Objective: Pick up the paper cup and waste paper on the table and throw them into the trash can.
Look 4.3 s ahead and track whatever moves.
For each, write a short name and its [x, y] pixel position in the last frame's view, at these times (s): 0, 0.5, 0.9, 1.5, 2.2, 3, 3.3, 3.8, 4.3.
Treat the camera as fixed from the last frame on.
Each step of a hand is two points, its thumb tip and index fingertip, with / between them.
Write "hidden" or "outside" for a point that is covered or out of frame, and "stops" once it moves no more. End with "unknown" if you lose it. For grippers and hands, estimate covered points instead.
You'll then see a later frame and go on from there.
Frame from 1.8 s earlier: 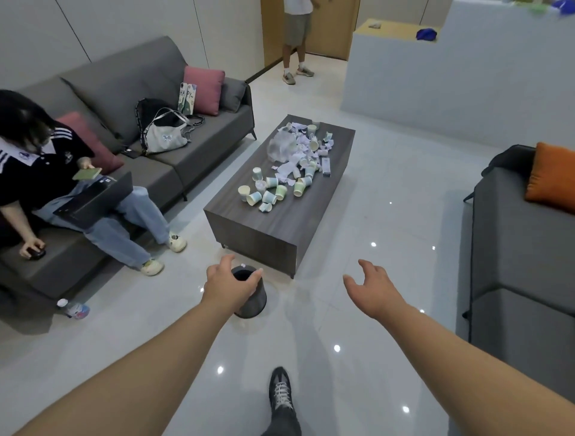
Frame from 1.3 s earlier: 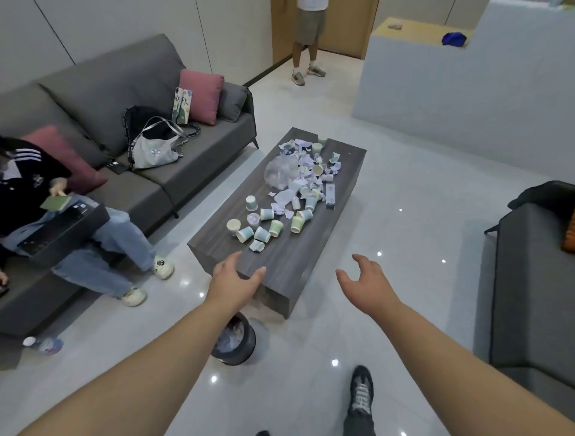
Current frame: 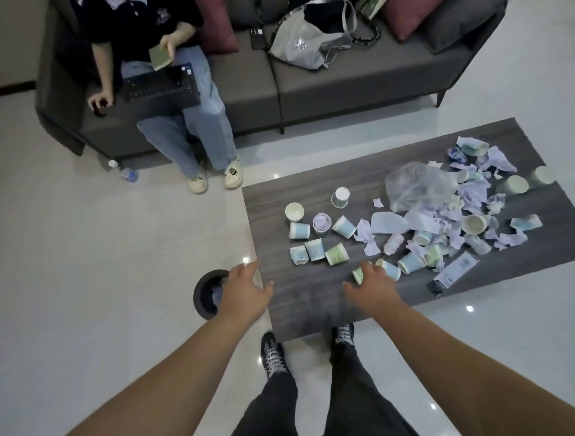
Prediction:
dented blue paper cup: [299, 255] [299, 255] [297, 253] [229, 296] hidden hidden hidden hidden hidden
blue paper cup: [314, 250] [314, 250] [314, 250] [312, 250] [264, 275] hidden hidden hidden hidden
paper cup stuffed with paper: [322, 223] [322, 223] [322, 223] [322, 223] [322, 223] [319, 226] [297, 242] [222, 290] hidden
left hand: [271, 282]/[260, 264] [305, 275]/[295, 266] [304, 251]/[289, 254] [233, 295]/[225, 298] [259, 271]/[262, 274] [243, 278]/[242, 274] [297, 263]/[284, 241] [235, 289]/[217, 290] [275, 301]/[270, 302]
right hand: [343, 284]/[359, 269] [341, 264]/[341, 251] [321, 257]/[324, 245] [307, 255]/[323, 246] [260, 281]/[263, 262] [318, 235]/[319, 216] [286, 248]/[294, 232] [308, 241]/[308, 234] [355, 251]/[357, 246]

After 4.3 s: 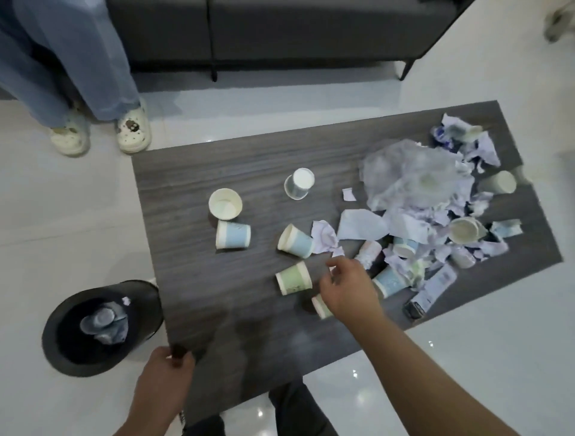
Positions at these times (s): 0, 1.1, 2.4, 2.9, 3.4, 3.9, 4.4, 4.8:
small clear plastic bottle: [368, 253] [340, 279] hidden hidden hidden hidden hidden hidden
green paper cup: [322, 306] [322, 306] [319, 285] [196, 374] [208, 329] [232, 317] [239, 312] [251, 311]
green paper cup: [294, 279] [294, 279] [294, 279] [294, 279] [294, 270] [276, 281] [260, 294] [271, 275]
left hand: [189, 355]/[180, 356] [352, 264]/[344, 271] [123, 340]/[132, 339] [204, 369]/[209, 350] [214, 335]/[205, 320] [247, 332]/[225, 305] [259, 325]/[239, 297] [266, 328]/[249, 294]
right hand: [326, 275]/[327, 265] [349, 289]/[349, 280] [304, 299]/[326, 282] [199, 379]/[201, 321] [302, 285]/[297, 263] [270, 275]/[281, 247] [256, 316]/[268, 284] [267, 292]/[277, 264]

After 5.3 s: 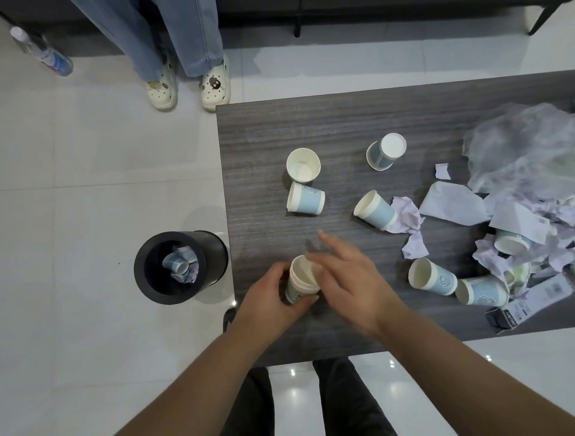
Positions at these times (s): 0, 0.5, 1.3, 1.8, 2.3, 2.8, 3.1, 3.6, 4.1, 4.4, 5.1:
green paper cup: [300, 284] [272, 280] [245, 284] [161, 286] [165, 263] hidden hidden hidden hidden hidden hidden
green paper cup: [305, 276] [275, 272] [249, 278] [156, 279] hidden hidden hidden hidden hidden hidden hidden
blue paper cup: [305, 200] [301, 210] [256, 271] [159, 271] hidden hidden hidden hidden hidden hidden hidden
blue paper cup: [376, 210] [376, 210] [376, 210] [376, 210] [366, 208] [355, 249] [379, 250] [338, 255] [328, 263] [333, 265] [331, 272]
blue paper cup with white inside: [304, 166] [304, 166] [304, 166] [304, 166] [304, 166] [307, 164] [308, 196] [327, 264] [321, 271] [326, 273] [323, 279]
crumpled white paper: [405, 215] [405, 215] [405, 215] [405, 215] [405, 215] [405, 215] [405, 215] [405, 215] [401, 214] [410, 226] [344, 271]
left hand: [318, 296]/[300, 267] [288, 288]/[266, 268] [269, 289]/[256, 263] [168, 283]/[148, 285] [205, 275]/[207, 264] [326, 186]/[294, 134] [326, 210]/[303, 184] [353, 279]/[340, 242] [345, 285]/[331, 249] [348, 285]/[333, 251] [343, 293]/[338, 259]
right hand: [316, 267]/[305, 252] [298, 229]/[317, 206] [259, 266]/[256, 243] [283, 257]/[286, 245] [356, 228]/[368, 189] [348, 243]/[369, 218] [384, 242]/[387, 238] [345, 256]/[347, 229] [407, 209]/[435, 222] [405, 227]/[412, 230] [346, 280]/[342, 257]

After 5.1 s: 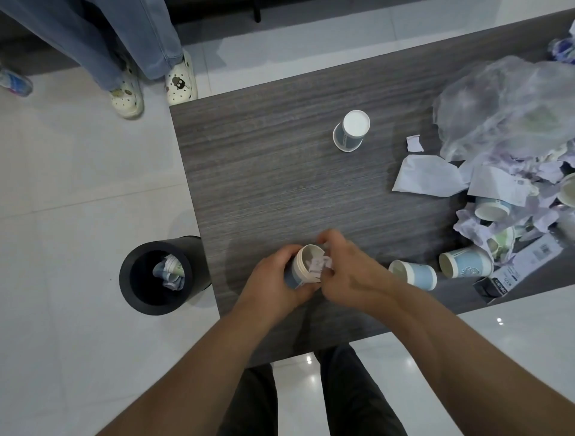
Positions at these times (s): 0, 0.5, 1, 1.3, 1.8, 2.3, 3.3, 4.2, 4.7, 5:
blue paper cup: [307, 264] [312, 268] [340, 272] [380, 227] [377, 253] [374, 259] [382, 257] [370, 247] [341, 250] [327, 244]
blue paper cup with white inside: [298, 272] [304, 277] [332, 276] [366, 240] [365, 265] [362, 273] [370, 271] [356, 256] [328, 259] [316, 254]
crumpled white paper: [317, 263] [327, 266] [359, 240] [379, 223] [373, 247] [370, 254] [378, 251] [366, 246] [333, 246] [313, 247]
crushed green paper cup: [502, 241] [502, 241] [502, 241] [502, 241] [502, 241] [502, 241] [533, 227] [410, 230] [356, 233] [339, 229]
left hand: [319, 285]/[310, 251] [329, 288]/[320, 253] [358, 285]/[348, 255] [394, 250]/[385, 222] [389, 274]/[380, 243] [380, 281]/[381, 256] [393, 278]/[384, 251] [377, 268]/[372, 232] [356, 267]/[346, 233] [345, 261]/[333, 228]
right hand: [321, 271]/[314, 248] [321, 266]/[315, 260] [343, 259]/[341, 269] [412, 238]/[402, 204] [544, 268]/[553, 274] [529, 231]/[547, 252] [504, 224]/[517, 228] [411, 243]/[414, 226] [346, 233]/[350, 227] [323, 226]/[343, 222]

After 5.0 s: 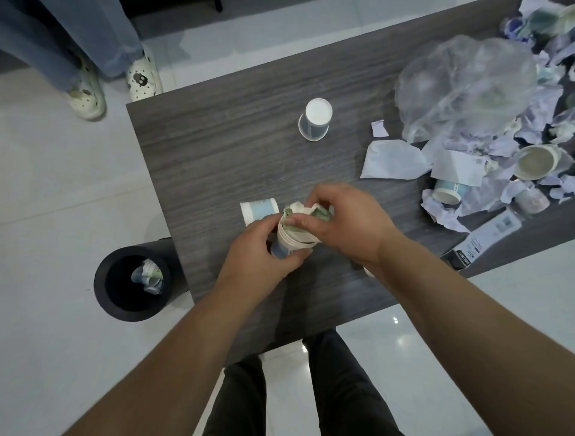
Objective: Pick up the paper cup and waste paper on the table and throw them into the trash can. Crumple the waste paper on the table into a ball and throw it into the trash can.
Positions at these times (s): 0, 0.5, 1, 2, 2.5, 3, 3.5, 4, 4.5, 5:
blue paper cup: [294, 235] [242, 243] [99, 303] [98, 306] [98, 307] [98, 307] hidden hidden hidden hidden
blue paper cup with white inside: [284, 245] [235, 259] [98, 311] hidden hidden hidden hidden hidden hidden hidden
crumpled white paper: [281, 238] [244, 242] [99, 300] hidden hidden hidden hidden hidden hidden hidden
crushed green paper cup: [304, 218] [253, 209] [229, 228] [243, 214] [229, 245] [110, 281] hidden hidden hidden hidden
blue paper cup: [432, 243] [432, 243] [432, 243] [432, 243] [432, 243] [432, 243] [383, 261] [360, 258] [332, 214] [331, 214]
left hand: [313, 250]/[299, 218] [260, 260]/[243, 227] [122, 302]/[102, 295] [89, 295]/[106, 301] [151, 280]/[173, 287] [81, 307]/[102, 317] [174, 311]/[171, 302] [383, 277]/[372, 245] [356, 223]/[333, 202] [348, 231]/[321, 205]
right hand: [287, 217]/[309, 212] [263, 181]/[249, 185] [248, 208]/[237, 213] [211, 222]/[215, 199] [173, 258]/[202, 230] [198, 257]/[205, 249] [382, 254]/[424, 245] [384, 231]/[366, 244] [525, 218]/[525, 208] [538, 184]/[548, 165]

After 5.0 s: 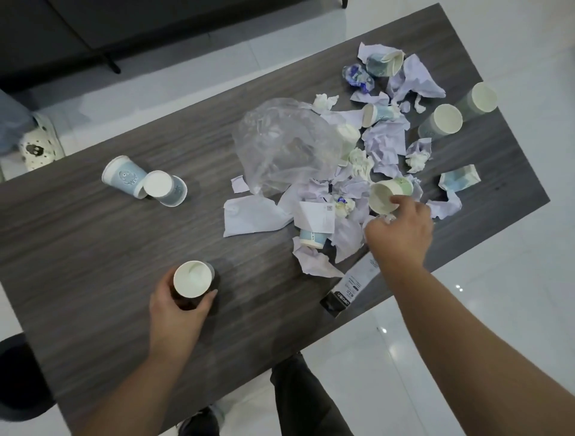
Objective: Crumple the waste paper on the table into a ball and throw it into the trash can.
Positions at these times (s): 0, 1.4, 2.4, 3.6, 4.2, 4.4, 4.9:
wad of waste paper: [346, 218] [345, 198] [292, 254] [243, 243] [257, 302] [255, 308] [252, 285]
clear plastic bag: [287, 146] [287, 146] [287, 146] [287, 146] [287, 146] [268, 131] [274, 133]
left hand: [215, 295]/[185, 272] [274, 315]/[282, 316] [300, 238]/[308, 245] [245, 234]/[259, 234] [238, 279]/[261, 282] [236, 286]/[256, 290] [235, 266]/[256, 267]
right hand: [378, 226]/[390, 202] [340, 195]/[350, 191] [299, 253]/[296, 263] [265, 219]/[250, 212] [273, 182]/[331, 164] [291, 184]/[321, 172] [338, 165]/[332, 170]

